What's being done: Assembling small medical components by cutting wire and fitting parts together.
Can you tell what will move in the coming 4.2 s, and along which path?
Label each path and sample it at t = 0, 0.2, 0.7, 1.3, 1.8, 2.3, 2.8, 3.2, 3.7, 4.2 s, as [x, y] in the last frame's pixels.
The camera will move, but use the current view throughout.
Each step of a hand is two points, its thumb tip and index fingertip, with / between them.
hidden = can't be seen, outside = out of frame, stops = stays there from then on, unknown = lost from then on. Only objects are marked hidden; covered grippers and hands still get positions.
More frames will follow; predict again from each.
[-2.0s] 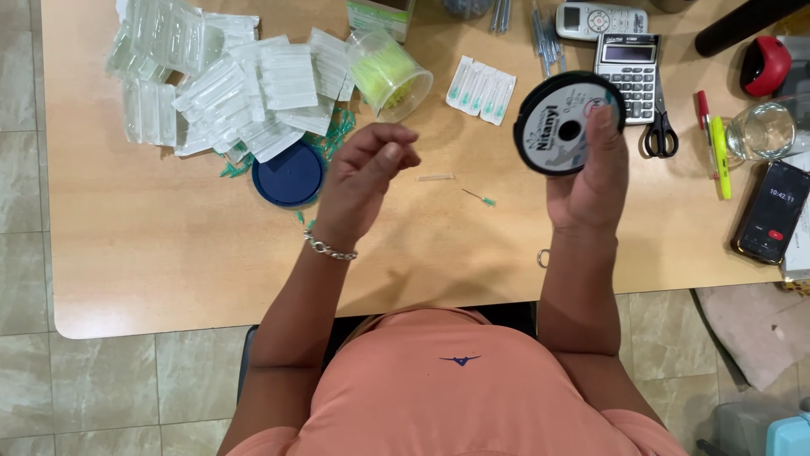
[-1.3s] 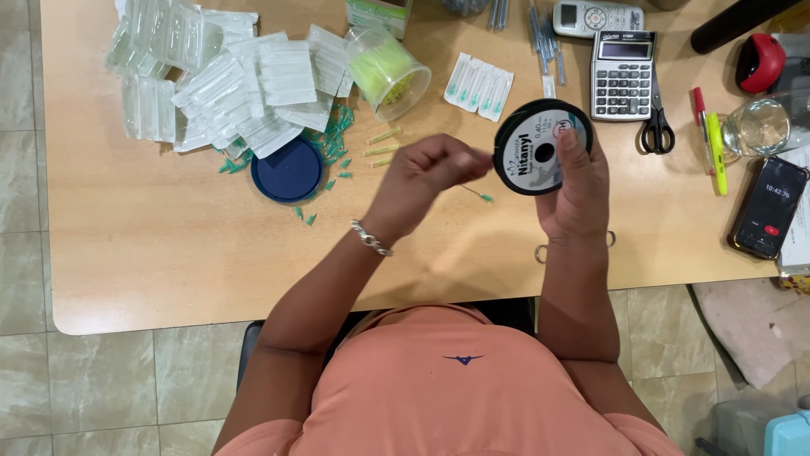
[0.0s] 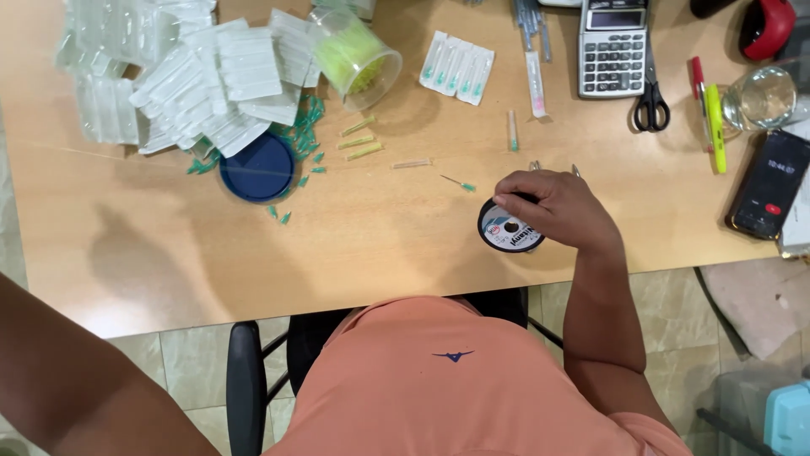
black spool of nylon line: [510, 224] [511, 232] [617, 185] [619, 161] stops
small steel scissors: [576, 172] [576, 172] [576, 172] [576, 172] [639, 190] [641, 198] [605, 170] [594, 177] [582, 183] [582, 183]
thin clear piece of nylon line: hidden hidden hidden hidden hidden hidden hidden [543, 122] [497, 194] [584, 205]
left hand: [84, 114]/[62, 73] [317, 166]/[299, 110] [579, 159]/[576, 159] [571, 143]/[568, 147] [573, 136]/[571, 139] [573, 139]/[571, 141] [569, 139]/[567, 142] [541, 118]/[545, 118] [497, 194]/[494, 199] [467, 186]/[473, 177]
right hand: [498, 203]/[493, 194] [494, 211]/[490, 204] [607, 166]/[606, 155] [619, 176]/[631, 172] [594, 230]/[606, 216] [590, 213]/[599, 211] [582, 182]/[576, 194] [599, 200]/[601, 197] [500, 198]/[508, 189] [585, 207]/[591, 207]

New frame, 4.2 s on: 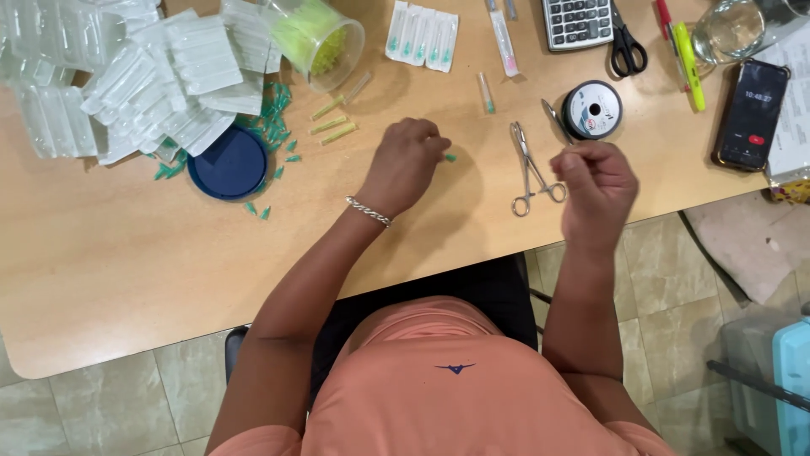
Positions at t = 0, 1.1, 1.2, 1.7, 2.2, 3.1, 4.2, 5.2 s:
needle with green hub: [447, 157] [343, 107] [334, 104] [330, 103] [333, 106] [331, 104] [334, 104] [310, 96]
thin clear piece of nylon line: [563, 152] [388, 105] [380, 116] [381, 127] [376, 128] [377, 127] [367, 124] [368, 128]
left hand: [443, 155]/[448, 146] [340, 110]/[336, 99] [335, 108]/[332, 97] [330, 107]/[329, 94] [334, 106]/[333, 94] [332, 104]/[333, 92] [335, 104]/[332, 91] [313, 100]/[298, 80]
right hand: [564, 153]/[571, 153] [387, 100]/[398, 103] [380, 115]/[387, 114] [389, 125]/[389, 127] [385, 127]/[386, 128] [385, 126]/[387, 129] [371, 124]/[375, 114] [371, 129]/[380, 121]

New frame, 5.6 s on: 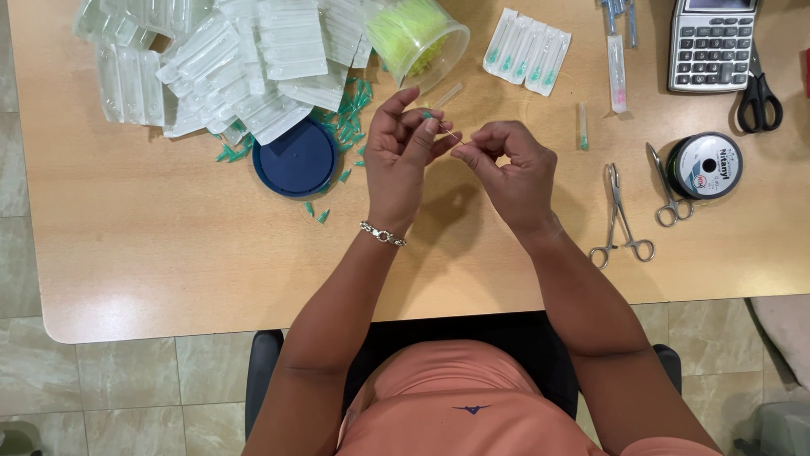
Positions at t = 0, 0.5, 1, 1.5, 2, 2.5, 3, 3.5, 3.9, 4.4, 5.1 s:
needle with green hub: [434, 119] [417, 111] [482, 168] [478, 155] [484, 165] [481, 159] stops
thin clear piece of nylon line: [456, 143] [454, 143] [476, 144] [529, 123] [506, 139] [522, 128] [499, 134] [478, 202] [495, 133] [485, 142] [531, 125]
left hand: [432, 122]/[416, 93] [416, 114]/[390, 82] [483, 161]/[459, 106] [477, 158]/[476, 146] [485, 169]/[486, 157] [479, 164]/[481, 151] stops
right hand: [456, 148]/[475, 139] [460, 150]/[467, 156] [480, 137]/[486, 132] [614, 75]/[614, 88] [535, 111]/[539, 109] [606, 78]/[630, 65] [519, 110]/[522, 108] [490, 137]/[489, 125] [519, 105]/[522, 99] [484, 138]/[488, 131] [482, 138]/[487, 141]

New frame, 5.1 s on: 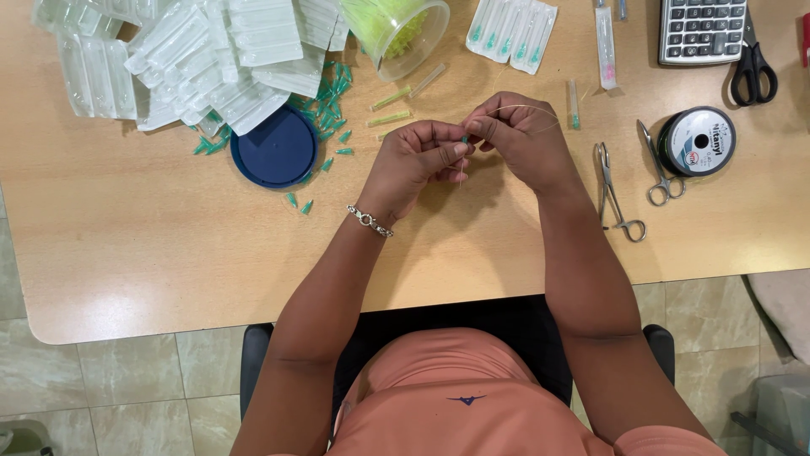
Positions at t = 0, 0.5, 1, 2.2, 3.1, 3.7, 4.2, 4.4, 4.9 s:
steel forceps: [613, 195] [613, 195] [613, 195] [597, 211] [476, 185] stops
needle with green hub: [464, 143] [442, 133] [442, 122] [489, 136] [479, 125] stops
thin clear piece of nylon line: [516, 106] [449, 104] [458, 93] [477, 76] [465, 73] [473, 75] stops
left hand: [465, 147]/[465, 135] [431, 128]/[436, 115] [421, 122]/[419, 114] [473, 140]/[464, 132] [462, 134]/[452, 125] [466, 134]/[467, 130] [464, 135]/[464, 134] stops
right hand: [467, 122]/[472, 125] [473, 117]/[473, 91] [577, 239]/[607, 218] [598, 253]/[623, 236] [458, 225]/[463, 212] [455, 221]/[464, 219] stops

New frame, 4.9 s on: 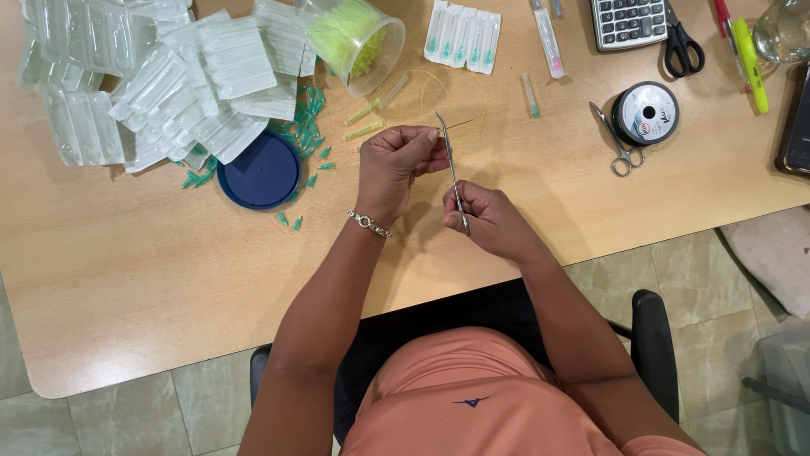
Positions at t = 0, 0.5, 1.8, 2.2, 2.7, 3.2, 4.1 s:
steel forceps: [453, 174] [454, 174] [472, 199] [474, 192] [474, 199] stops
needle with green hub: [451, 127] [451, 126] [446, 130] [438, 126] [484, 167] [476, 180] hidden
thin clear piece of nylon line: [430, 73] [430, 74] [429, 81] [435, 77] [485, 166] [526, 166] [430, 83]
left hand: [435, 134]/[433, 135] [435, 134]/[434, 136] [435, 135]/[438, 134] [429, 130]/[435, 127] [472, 164]/[478, 166] [470, 184]/[468, 180] [225, 172]/[218, 154]
right hand: [438, 217]/[445, 214] [441, 216]/[447, 215] [457, 254]/[458, 220] [500, 220]/[496, 188] [489, 176]/[494, 162] [605, 124]/[605, 130] outside

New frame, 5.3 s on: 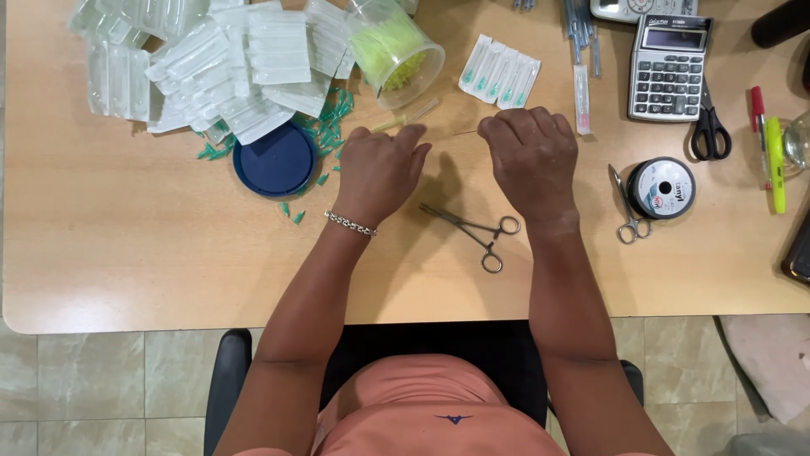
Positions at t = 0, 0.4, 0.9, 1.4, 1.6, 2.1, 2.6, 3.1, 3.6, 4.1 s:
thin clear piece of nylon line: [453, 133] [453, 146] [464, 131] [466, 155] [466, 156] [466, 157] [460, 152] [464, 154] stops
left hand: [424, 146]/[420, 126] [443, 149]/[447, 147] [457, 161]/[457, 155] [461, 167]/[463, 162] stops
right hand: [483, 120]/[487, 129] [462, 137]/[463, 140] [485, 131]/[476, 132] [472, 136]/[467, 140] [470, 137]/[468, 145] [471, 138]/[470, 146] [466, 145]/[470, 152] stops

